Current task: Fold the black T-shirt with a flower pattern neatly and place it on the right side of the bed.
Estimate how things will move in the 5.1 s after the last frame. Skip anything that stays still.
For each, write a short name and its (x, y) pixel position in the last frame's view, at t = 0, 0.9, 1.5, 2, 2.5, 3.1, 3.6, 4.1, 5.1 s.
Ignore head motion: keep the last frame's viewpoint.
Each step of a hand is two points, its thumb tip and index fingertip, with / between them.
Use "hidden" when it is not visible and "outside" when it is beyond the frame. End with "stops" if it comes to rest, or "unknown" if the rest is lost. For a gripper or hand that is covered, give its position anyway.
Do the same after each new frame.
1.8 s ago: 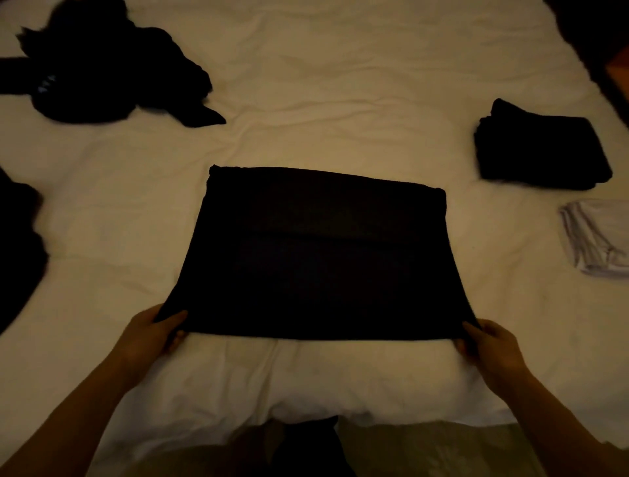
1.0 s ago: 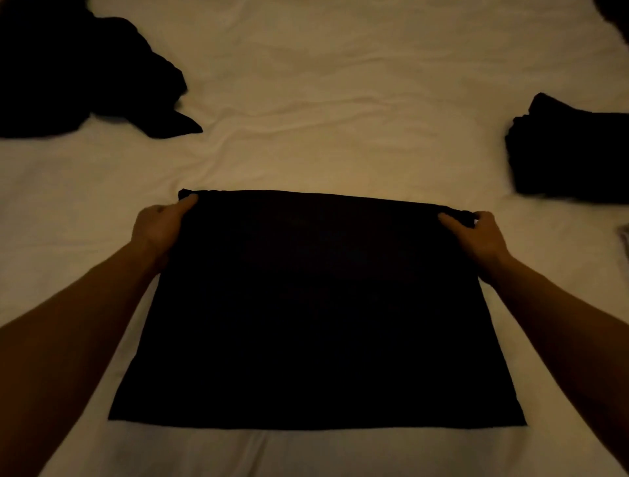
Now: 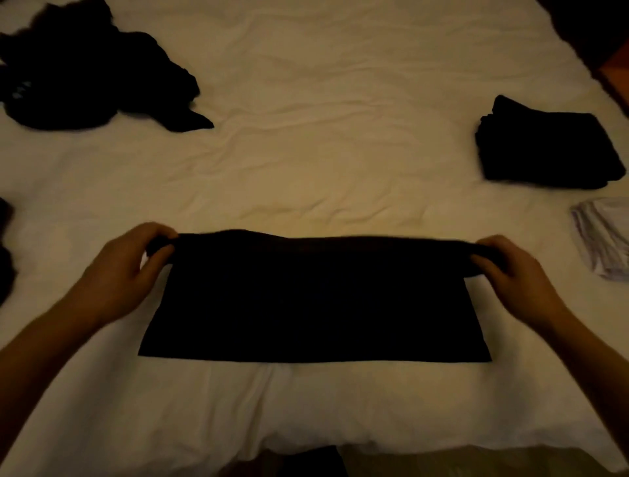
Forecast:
folded black T-shirt: (316, 297) (319, 309) (318, 312) (319, 312) (318, 310) (320, 310) (316, 312) (314, 306) (239, 301)
left hand: (174, 243)/(183, 244) (293, 297)/(287, 275) (205, 281)/(191, 270) (185, 264)/(187, 264) (212, 268)/(192, 251) (239, 295)/(224, 273) (248, 293)/(241, 271) (312, 340)/(320, 304) (193, 289)/(186, 288)
right hand: (473, 257)/(471, 254) (362, 293)/(364, 271) (426, 280)/(441, 271) (447, 272)/(452, 277) (421, 278)/(435, 264) (424, 288)/(441, 276) (461, 293)/(462, 298) (442, 282)/(435, 263) (217, 327)/(210, 321)

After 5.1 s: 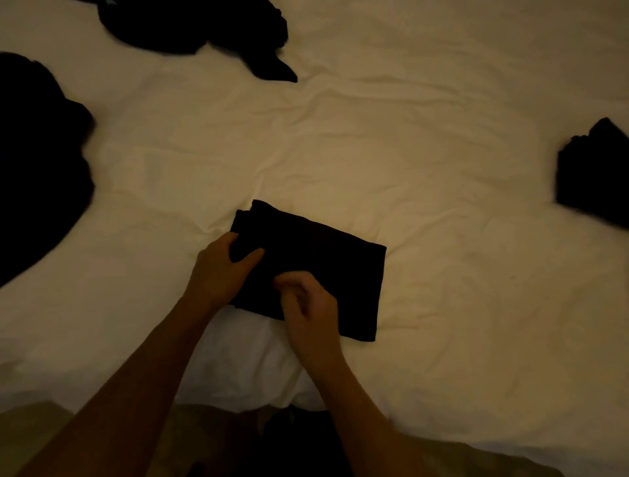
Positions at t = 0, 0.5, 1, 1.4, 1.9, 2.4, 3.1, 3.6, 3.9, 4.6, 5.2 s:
folded black T-shirt: (307, 268) (298, 271) (296, 271) (295, 270) (296, 273) (295, 271) (404, 268) outside outside (615, 193) (616, 192)
left hand: (264, 245)/(254, 242) (239, 252)/(231, 252) (238, 252)/(232, 252) (235, 252)/(234, 251) (236, 255)/(224, 237) (260, 232)/(233, 206) (382, 223)/(373, 213) outside outside (614, 149)/(608, 119) outside/(615, 132)
right hand: (288, 287)/(278, 279) (339, 311)/(377, 270) (348, 324)/(364, 283) (340, 319)/(370, 279) (328, 329)/(350, 284) (332, 256)/(350, 238) (483, 272)/(483, 264) outside outside outside outside

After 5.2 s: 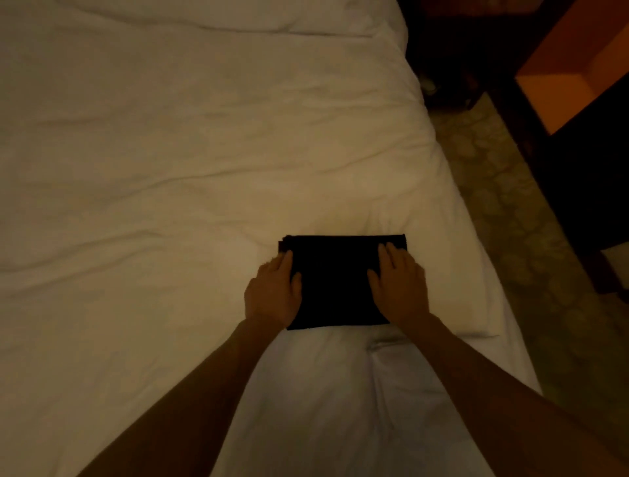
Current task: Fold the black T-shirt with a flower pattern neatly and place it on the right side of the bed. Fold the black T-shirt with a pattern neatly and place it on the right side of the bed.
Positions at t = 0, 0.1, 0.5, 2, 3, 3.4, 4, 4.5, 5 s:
left hand: (297, 270)/(287, 246) (284, 277)/(279, 259) (16, 330)/(50, 326) outside outside unknown
right hand: (367, 277)/(380, 260) (341, 276)/(351, 259) (101, 301)/(92, 283) outside outside unknown

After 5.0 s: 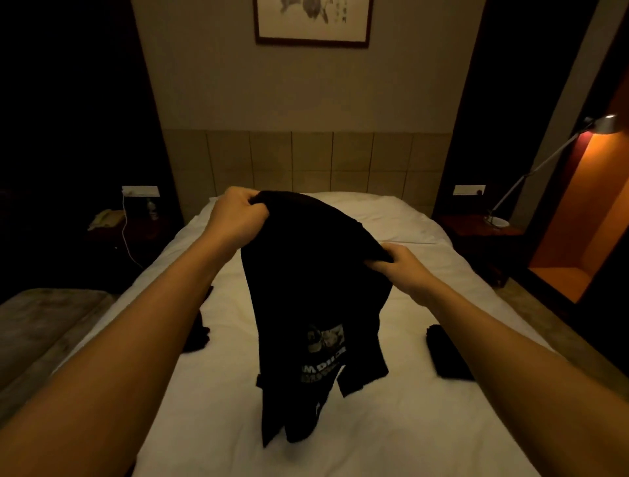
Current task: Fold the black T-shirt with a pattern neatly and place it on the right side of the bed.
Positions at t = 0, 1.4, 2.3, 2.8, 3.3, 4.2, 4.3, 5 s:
black T-shirt with white lettering and photo print: (313, 305) (353, 321) (311, 338) (351, 358) (343, 417) (336, 396) (341, 393) (330, 369)
left hand: (267, 210)/(281, 214) (317, 283)/(301, 248) (296, 237)/(301, 249) (370, 305)/(362, 294) (322, 354)/(328, 347) (331, 336)/(336, 328) (320, 327)/(313, 330) (236, 288)/(252, 284)
right hand: (367, 264)/(365, 262) (344, 238)/(351, 242) (363, 267)/(352, 261) (325, 264)/(311, 255) (359, 339)/(332, 360) (319, 321)/(314, 325) (335, 318)/(336, 322) (409, 263)/(396, 269)

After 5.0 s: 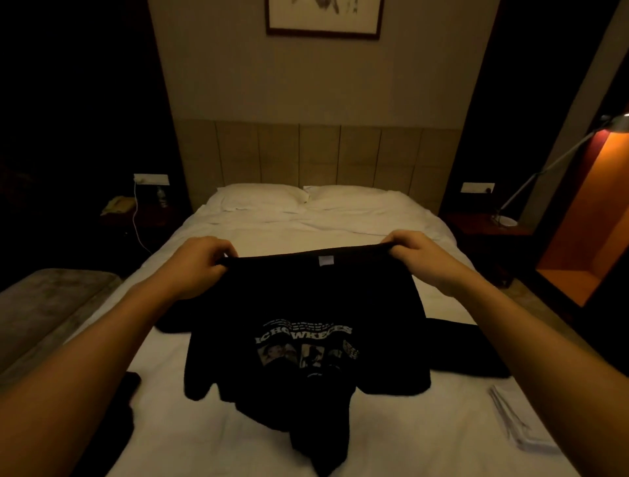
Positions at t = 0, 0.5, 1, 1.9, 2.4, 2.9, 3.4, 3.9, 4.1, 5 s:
black T-shirt with white lettering and photo print: (307, 344) (319, 348) (283, 471) (313, 373) (316, 385) (313, 387) (303, 394) (293, 384) (293, 384) (299, 385)
left hand: (223, 266)/(238, 263) (220, 193)/(226, 217) (196, 259)/(212, 271) (290, 309)/(275, 323) (296, 318)/(286, 328) (267, 339)/(268, 349) (240, 367)/(240, 377) (222, 343)/(221, 349) (211, 346)/(211, 349) (246, 343)/(247, 346)
right hand: (389, 249)/(376, 254) (436, 173)/(430, 182) (478, 230)/(452, 222) (350, 311)/(354, 317) (349, 325)/(353, 330) (290, 342)/(293, 347) (245, 379)/(256, 389) (231, 375)/(227, 378) (219, 381)/(216, 381) (273, 355)/(271, 359)

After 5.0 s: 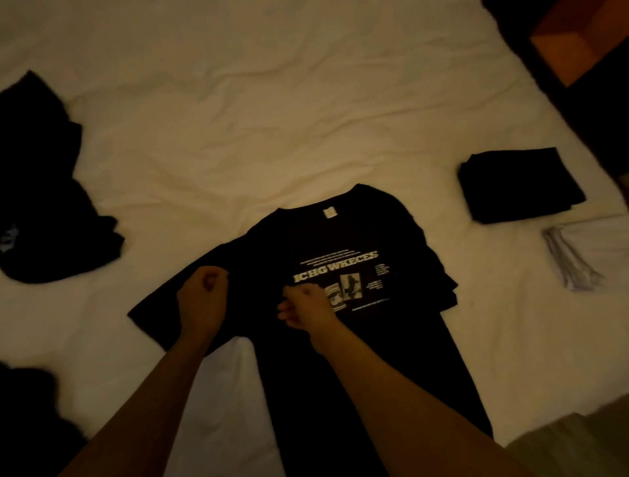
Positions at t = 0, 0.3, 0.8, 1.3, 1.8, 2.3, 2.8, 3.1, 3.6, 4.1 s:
black T-shirt with white lettering and photo print: (349, 329) (356, 329) (376, 315) (368, 312) (382, 306) (348, 323) (348, 323) (350, 332) (361, 349) (372, 372)
left hand: (223, 275)/(227, 278) (363, 238)/(366, 241) (432, 246)/(425, 243) (455, 202)/(453, 209) (469, 194)/(472, 193) (432, 233)/(427, 227) (393, 329)/(389, 325) (363, 407)/(353, 393) outside outside
right hand: (286, 289)/(284, 294) (449, 261)/(455, 270) (471, 251)/(470, 252) (467, 238)/(473, 264) (496, 237)/(489, 245) (472, 273)/(479, 272) (456, 329)/(458, 328) (474, 397)/(485, 409) (484, 434)/(484, 423) (499, 469)/(494, 449)

